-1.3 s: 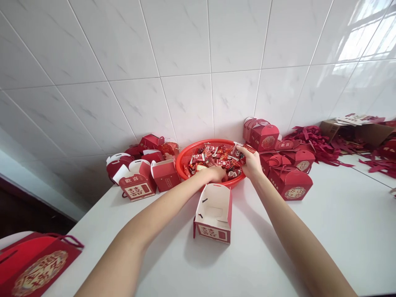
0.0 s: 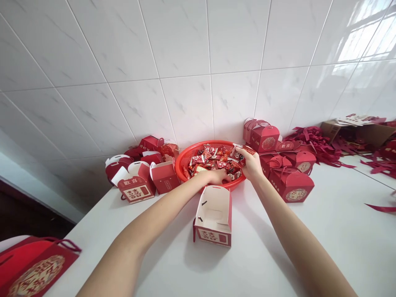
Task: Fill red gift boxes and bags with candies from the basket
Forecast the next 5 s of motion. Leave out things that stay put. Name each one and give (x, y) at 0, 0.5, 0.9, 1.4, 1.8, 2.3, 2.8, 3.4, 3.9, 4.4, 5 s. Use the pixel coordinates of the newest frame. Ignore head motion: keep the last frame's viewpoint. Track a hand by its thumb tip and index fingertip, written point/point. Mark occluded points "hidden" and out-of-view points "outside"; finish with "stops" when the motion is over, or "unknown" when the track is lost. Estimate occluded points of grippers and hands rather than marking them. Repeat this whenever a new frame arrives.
left hand: (222, 186)/(229, 188) (216, 187)/(224, 187) (220, 171)/(225, 157) (210, 159)/(209, 151) (201, 171)/(198, 164) (202, 169)/(203, 167) (203, 183)/(204, 178) (213, 160)/(212, 157) (197, 176)/(202, 170) unknown
right hand: (235, 148)/(239, 148) (234, 148)/(239, 149) (234, 147)/(238, 148) (234, 148)/(237, 149) (233, 148)/(236, 148) (233, 150)/(235, 149) (231, 150)/(234, 150) (230, 151)/(234, 151) stops

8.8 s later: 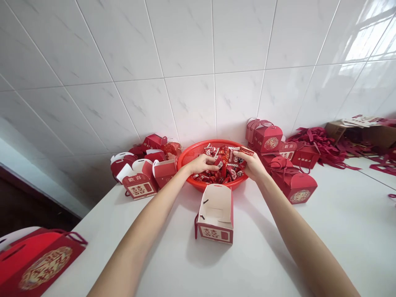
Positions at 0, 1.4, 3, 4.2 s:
bunch of red and white candy packets: (241, 153) (231, 154) (220, 224) hidden
handful of red wrapped candies: (213, 167) (213, 222) hidden hidden
left hand: (223, 169)/(218, 170) (207, 194)/(207, 201) (213, 207)/(220, 198) (211, 215)/(212, 206)
right hand: (232, 151)/(233, 147) (223, 156)/(223, 156) (238, 208)/(227, 205) (223, 214)/(227, 210)

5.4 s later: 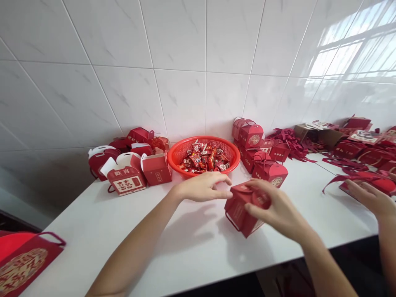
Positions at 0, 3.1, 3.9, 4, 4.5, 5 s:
red gift box with double-happiness label: (247, 209) (275, 153) stops
red gift box with twine handle: (142, 150) (191, 143) (213, 203) (214, 203) (210, 215) (207, 225)
left hand: (232, 195)/(230, 189) (163, 139)/(169, 145) (193, 222)/(206, 225) (192, 224)/(206, 226) (188, 220)/(197, 219) (207, 256)/(197, 217)

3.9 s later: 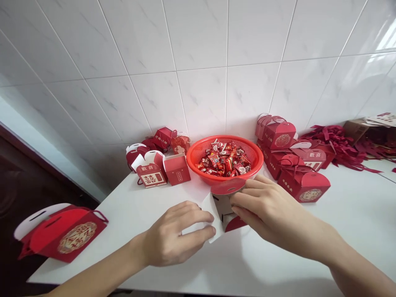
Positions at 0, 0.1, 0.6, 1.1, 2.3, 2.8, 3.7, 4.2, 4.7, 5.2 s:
red gift box with twine handle: (226, 211) (227, 211) (223, 222) (220, 230) (222, 211) (230, 214) (226, 210) stops
left hand: (202, 229)/(215, 235) (202, 230)/(215, 236) (199, 225)/(208, 225) (216, 266)/(210, 221) (228, 230)/(213, 211) (228, 239)/(226, 209) (224, 177)/(225, 160) (224, 171)/(226, 169) (224, 160)/(228, 155) (221, 162)/(226, 155)
right hand: (237, 203)/(246, 218) (240, 211)/(238, 215) (231, 239)/(221, 199) (225, 254)/(224, 210) (239, 196)/(245, 192) (249, 180)/(256, 195) (249, 178)/(251, 200) (246, 180)/(250, 200) (259, 166)/(257, 178) (236, 164)/(225, 160)

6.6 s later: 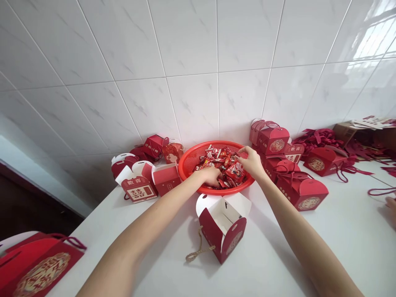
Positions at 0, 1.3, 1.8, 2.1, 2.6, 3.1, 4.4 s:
left hand: (217, 187)/(221, 186) (222, 183)/(224, 182) (222, 193)/(225, 192) (221, 194)/(217, 191) (221, 191)/(222, 187) (228, 170)/(230, 166) (214, 160)/(218, 161)
right hand: (240, 159)/(237, 154) (227, 160)/(234, 163) (231, 156)/(236, 157) (229, 157)/(234, 160) (228, 159)/(234, 162) (229, 158)/(236, 162) (227, 158)/(229, 161)

